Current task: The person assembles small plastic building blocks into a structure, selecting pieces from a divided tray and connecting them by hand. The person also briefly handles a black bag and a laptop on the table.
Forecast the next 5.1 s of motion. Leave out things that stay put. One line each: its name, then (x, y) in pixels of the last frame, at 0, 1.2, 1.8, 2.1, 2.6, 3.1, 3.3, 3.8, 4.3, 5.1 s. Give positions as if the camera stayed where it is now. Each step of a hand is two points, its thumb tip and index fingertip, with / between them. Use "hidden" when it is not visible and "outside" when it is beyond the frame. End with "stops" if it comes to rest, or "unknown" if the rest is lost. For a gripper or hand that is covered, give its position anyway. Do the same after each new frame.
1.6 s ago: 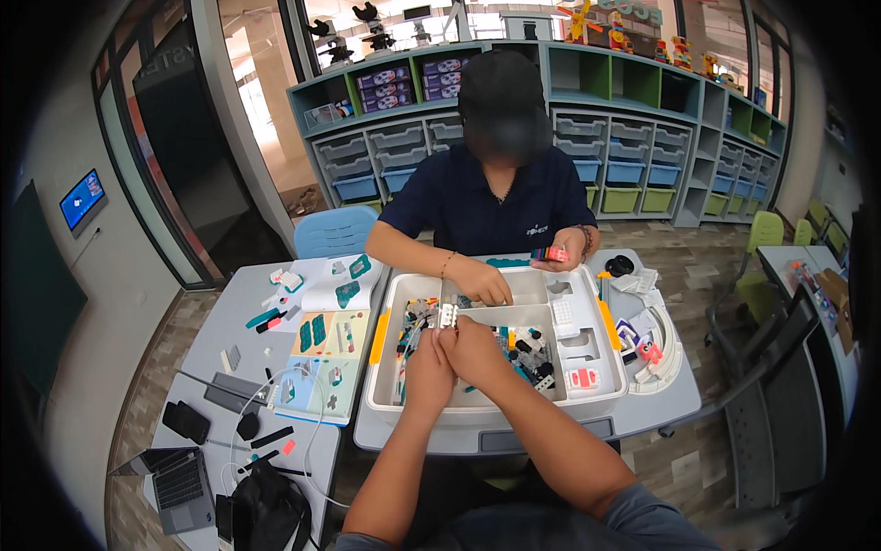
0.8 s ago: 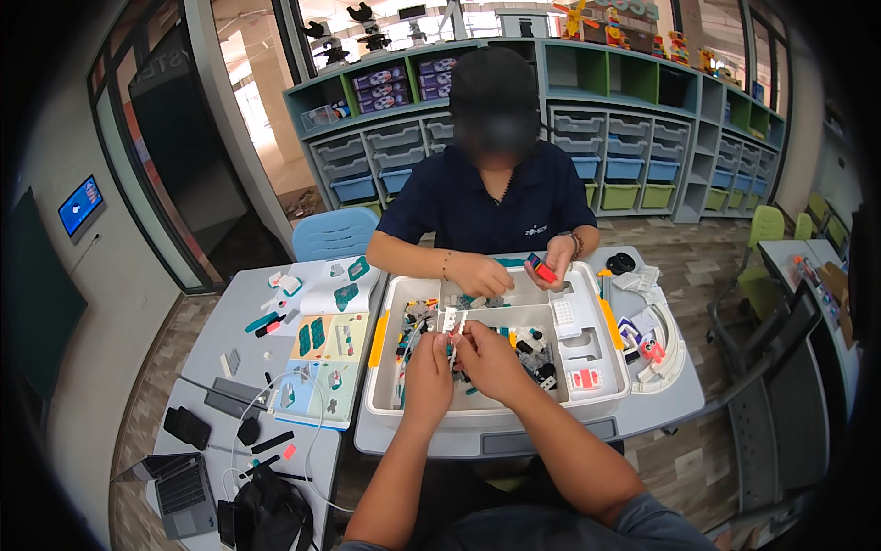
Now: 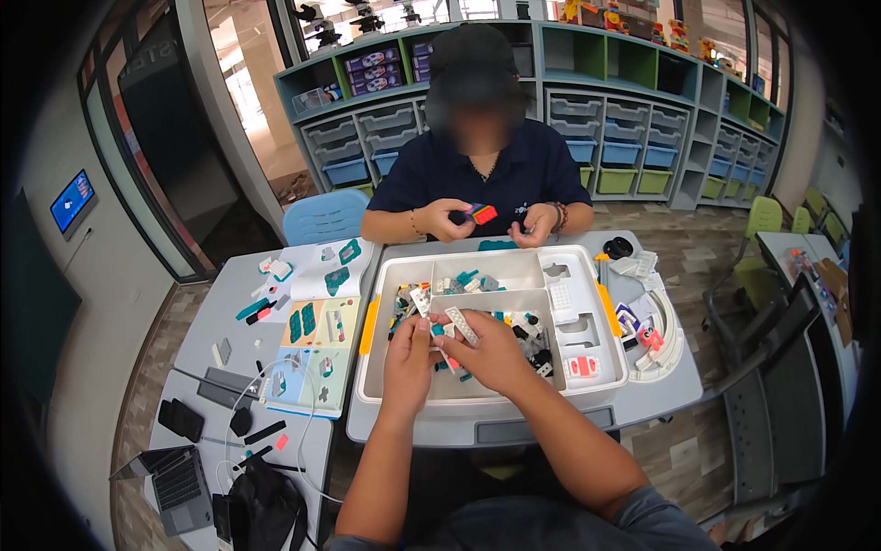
long white building plate: (421, 302) (428, 322) (435, 347) (429, 347) (442, 337) (454, 328) (452, 328) (435, 344) (437, 357) (413, 349)
second long white building plate: (461, 326) (482, 329) (490, 339) (472, 342) (471, 335) (483, 329) (484, 328) (501, 345) (493, 340) (459, 386)
small pink brick: (453, 364) (432, 377) (437, 390) (443, 384) hidden hidden hidden (436, 393) (437, 402) (443, 378)
left hand: (421, 321)/(439, 319) (426, 331)/(436, 329) (430, 344)/(447, 340) (417, 335)/(439, 337) (450, 346)/(451, 326) (459, 356)/(460, 329) (459, 353)/(461, 330) (435, 341)/(447, 332) (435, 345)/(453, 335) (401, 329)/(422, 328)
right hand: (443, 339)/(443, 321) (467, 322)/(461, 312) (476, 324)/(465, 324) (454, 353)/(453, 330) (454, 342)/(465, 321) (466, 336)/(472, 348) (469, 338)/(470, 351) (475, 328)/(468, 335) (467, 349)/(465, 341) (445, 396)/(456, 371)

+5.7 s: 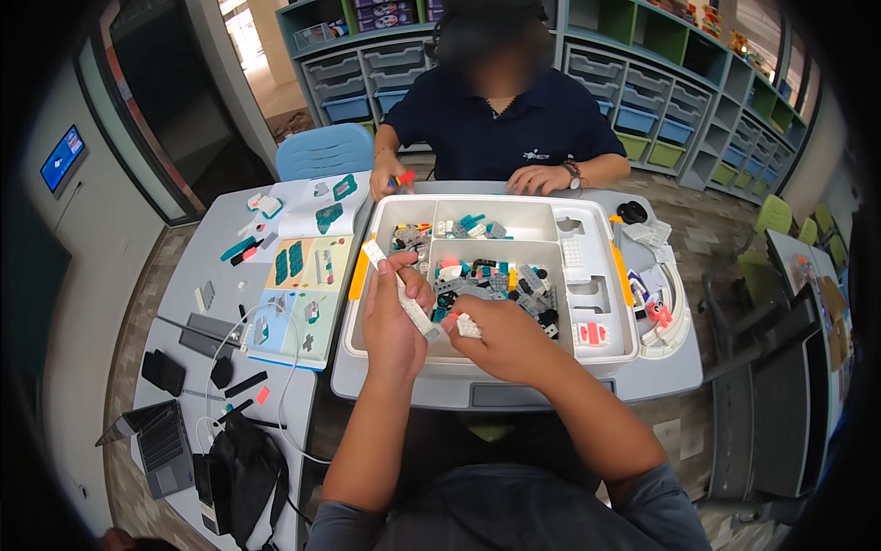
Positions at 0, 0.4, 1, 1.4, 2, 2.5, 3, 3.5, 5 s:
long white building plate: (401, 289) (387, 295) (381, 312) (332, 349) (347, 362) (348, 368) (344, 364) (332, 382) (427, 425)
second long white building plate: (469, 326) (446, 343) (470, 324) (533, 293) (464, 306) (445, 330) (466, 336) (423, 302) (432, 416)
left hand: (378, 263)/(411, 260) (376, 276)/(403, 272) (352, 280)/(387, 273) (305, 319)/(330, 315) (334, 340)/(349, 343) (337, 347)/(350, 355) (329, 347)/(343, 356) (326, 367)/(340, 373) (406, 396)/(458, 410)
right hand: (444, 338)/(452, 321) (440, 355)/(448, 326) (455, 337)/(466, 320) (502, 281)/(497, 290) (455, 321)/(459, 314) (452, 352)/(459, 345) (435, 337)/(436, 354) (388, 318)/(394, 325) (412, 376)/(413, 348)

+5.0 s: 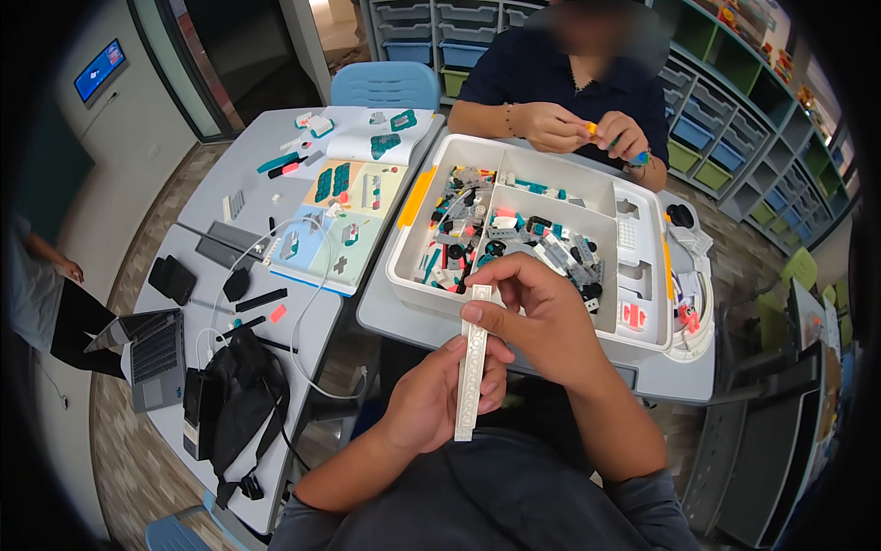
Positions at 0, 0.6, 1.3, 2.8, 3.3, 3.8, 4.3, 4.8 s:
long white building plate: (471, 369) (478, 368) (498, 342) (513, 354) (509, 352) (515, 367) (484, 372) (538, 349)
second long white building plate: (479, 361) (481, 364) (495, 339) (512, 349) (509, 347) (515, 363) (484, 368) (537, 346)
left hand: (455, 333)/(508, 358) (475, 334)/(518, 355) (503, 367)/(507, 379) (467, 380)/(469, 349) (465, 373)/(468, 355) (482, 381)/(487, 360) (463, 387)/(464, 374) (378, 275)/(377, 263)
right hand: (468, 312)/(473, 284) (514, 314)/(504, 289) (501, 346)/(493, 333) (552, 358)/(553, 332) (551, 351)/(550, 331) (515, 381)/(515, 357) (547, 364)/(546, 348) (529, 352)/(516, 336)

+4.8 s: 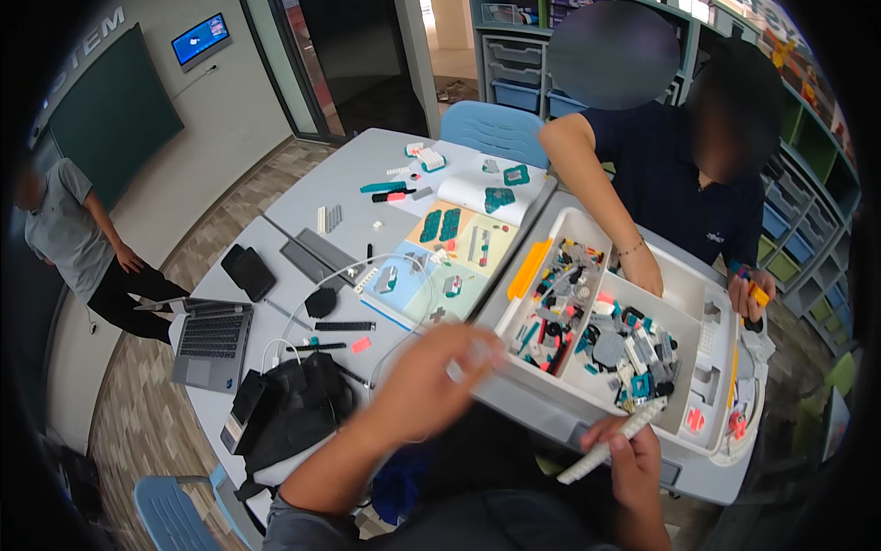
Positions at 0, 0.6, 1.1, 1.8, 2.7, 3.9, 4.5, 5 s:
long white building plate: (611, 442) (633, 445) (643, 373) (634, 400) (617, 404) (625, 407) (643, 399) (642, 394)
second long white building plate: (611, 439) (633, 445) (643, 373) (636, 401) (619, 405) (627, 408) (645, 400) (644, 395)
long teal block piece: (383, 187) (390, 191) (456, 230) (607, 401) (599, 394) (605, 402) (612, 416) (610, 414)
left hand: (490, 350)/(490, 336) (374, 191)/(379, 184) (449, 217)/(471, 214) (616, 416)/(627, 395) (607, 397)/(619, 379) (614, 405)/(625, 389) (621, 412)/(633, 393) (623, 405)/(629, 405)
right hand: (603, 444)/(596, 427) (634, 448)/(612, 445) (630, 410)/(630, 370) (627, 422)/(631, 389) (595, 434)/(628, 383) (603, 436)/(638, 384) (624, 425)/(659, 371) (624, 419)/(653, 380)

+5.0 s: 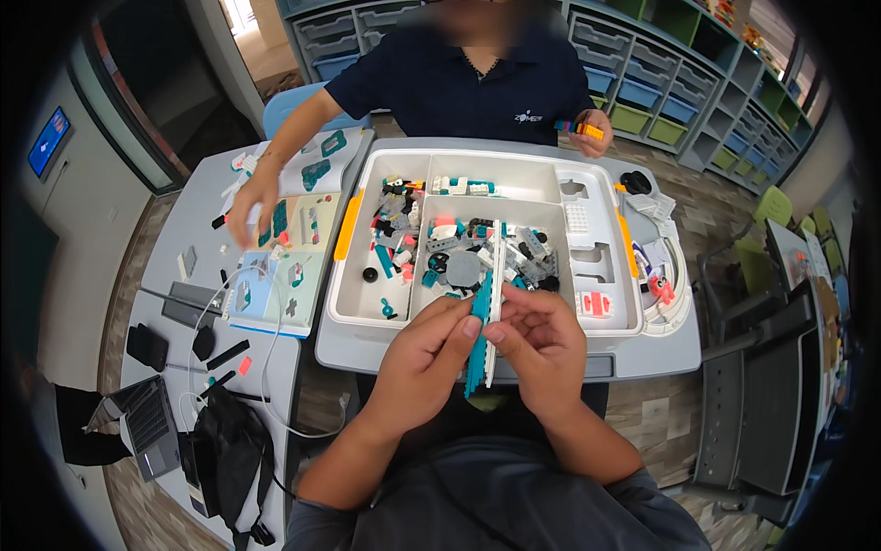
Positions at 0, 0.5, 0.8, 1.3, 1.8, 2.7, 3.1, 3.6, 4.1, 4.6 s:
long white building plate: (494, 303) (492, 290) (471, 276) (465, 282) (464, 284) (452, 332) (427, 347) (416, 353) (398, 346) (397, 348)
second long white building plate: (497, 303) (495, 290) (474, 276) (468, 281) (465, 283) (452, 331) (427, 345) (416, 352) (398, 345) (397, 347)
long teal block piece: (478, 335) (483, 332) (479, 322) (482, 320) (481, 317) (475, 356) (459, 366) (447, 374) (423, 364) (421, 369)
left hand: (473, 323)/(488, 319) (478, 332)/(485, 335) (477, 328)/(489, 333) (475, 326)/(476, 302) (482, 330)/(482, 304) (449, 352)/(465, 322) (397, 344)/(418, 329) (413, 391)/(430, 345) (376, 368)/(405, 339) (371, 368)/(405, 340)
right hand: (485, 337)/(502, 284) (487, 338)/(493, 307) (486, 336)/(488, 299) (480, 343)/(488, 284) (488, 339)/(494, 287) (480, 382)/(485, 338) (465, 393)/(468, 353) (469, 397)/(472, 365) (463, 398)/(477, 376) (463, 401)/(480, 385)

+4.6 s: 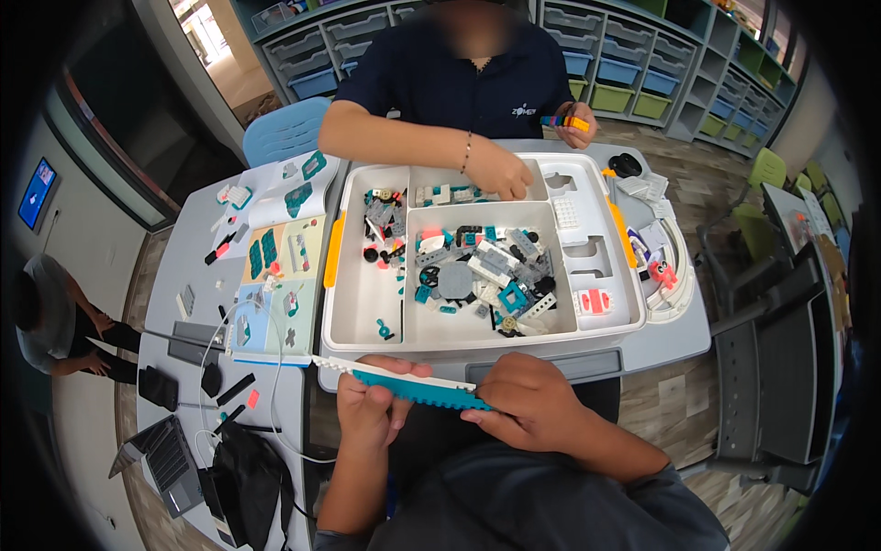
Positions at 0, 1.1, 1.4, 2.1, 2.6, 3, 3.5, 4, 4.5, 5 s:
long white building plate: (394, 373) (557, 320) (593, 286) (594, 292) (671, 252) (679, 300) (664, 301) (656, 304) (671, 319) (714, 298)
second long white building plate: (394, 372) (557, 320) (593, 286) (594, 292) (671, 252) (679, 300) (664, 301) (656, 304) (671, 319) (714, 298)
long teal block piece: (420, 391) (570, 335) (606, 293) (637, 319) (657, 337) (671, 296) (685, 242) (682, 270) (695, 294) (731, 297)
grey and white studded plates: (186, 300) (186, 300) (186, 300) (186, 300) (188, 302) (193, 296) (198, 289) (179, 299) (165, 265) (299, 338)
left hand: (368, 396)/(402, 363) (367, 399)/(366, 353) (282, 324)/(276, 288) (261, 359)/(256, 341) (188, 299)/(177, 309) (202, 295)/(180, 297) (196, 292)/(190, 293) (179, 301)/(176, 300) (155, 275)/(166, 269) (295, 338)/(305, 303)
right hand: (466, 419)/(482, 401) (557, 361)/(555, 331) (592, 317)/(592, 287) (599, 312)/(589, 274) (674, 284)/(675, 242) (705, 282)/(673, 274) (688, 282)/(660, 280) (681, 291)/(654, 291) (690, 310)/(669, 284) (724, 321)/(732, 282)

